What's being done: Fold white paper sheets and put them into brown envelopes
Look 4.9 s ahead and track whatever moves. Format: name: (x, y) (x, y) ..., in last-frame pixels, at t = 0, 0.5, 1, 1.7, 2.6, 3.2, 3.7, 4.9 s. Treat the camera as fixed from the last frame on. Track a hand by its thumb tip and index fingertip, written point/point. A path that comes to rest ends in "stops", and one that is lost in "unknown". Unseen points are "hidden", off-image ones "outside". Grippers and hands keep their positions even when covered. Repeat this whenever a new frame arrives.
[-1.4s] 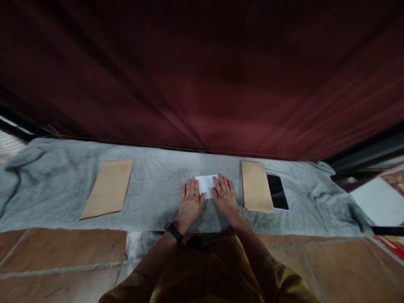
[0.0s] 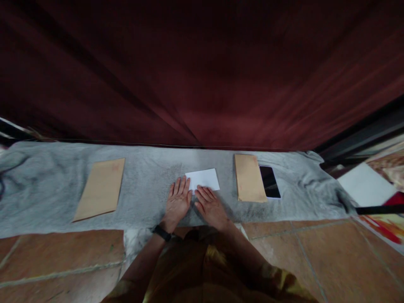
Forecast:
left hand: (190, 193)/(189, 179) (190, 193)/(189, 179) (190, 193)/(189, 180) (188, 191)/(187, 179) (185, 203)/(192, 201) (190, 201)/(192, 204) (188, 189)/(188, 194) (187, 183)/(182, 181)
right hand: (198, 202)/(195, 191) (215, 201)/(215, 188) (207, 198)/(206, 188) (212, 185)/(212, 173) (220, 198)/(215, 195) (218, 195)/(215, 195) (217, 185)/(216, 187) (214, 179)/(215, 180)

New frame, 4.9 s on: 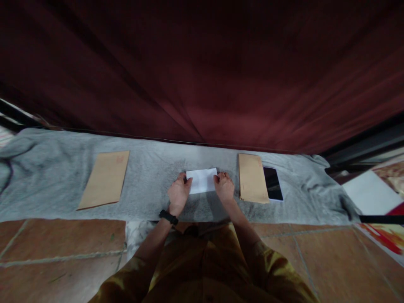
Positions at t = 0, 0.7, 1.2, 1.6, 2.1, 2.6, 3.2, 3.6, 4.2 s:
left hand: (190, 179)/(185, 177) (204, 201)/(205, 188) (207, 204)/(206, 188) (207, 205)/(205, 188) (204, 208)/(202, 190) (205, 213)/(196, 192) (201, 213)/(193, 192) (201, 213)/(192, 192) (193, 177)/(195, 169)
right hand: (217, 177)/(217, 178) (216, 176)/(218, 178) (216, 176)/(217, 178) (213, 182)/(211, 175) (202, 191)/(202, 179) (205, 190)/(207, 178) (216, 190)/(218, 178) (212, 192)/(212, 179) (202, 200)/(202, 188)

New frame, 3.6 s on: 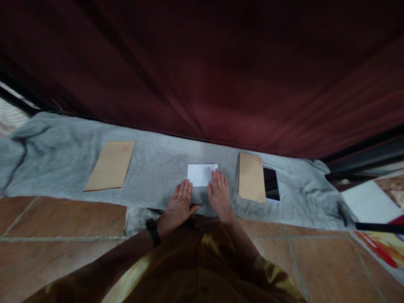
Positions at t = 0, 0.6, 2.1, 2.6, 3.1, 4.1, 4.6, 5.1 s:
left hand: (199, 205)/(192, 185) (194, 170)/(197, 163) (191, 184)/(192, 181) (198, 197)/(197, 185) stops
right hand: (211, 186)/(212, 174) (200, 193)/(201, 182) (201, 193)/(199, 182) (202, 193)/(200, 182) (205, 190)/(205, 180) (195, 172)/(194, 164) (190, 170)/(190, 160) (189, 169)/(190, 159)

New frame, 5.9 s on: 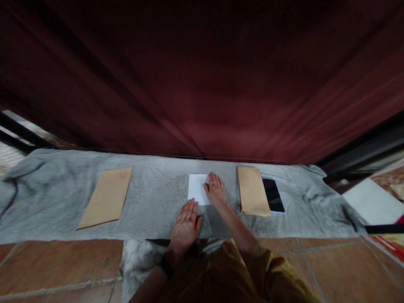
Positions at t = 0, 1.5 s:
left hand: (199, 218)/(198, 203) (194, 201)/(194, 198)
right hand: (206, 185)/(209, 177) (210, 201)/(207, 200)

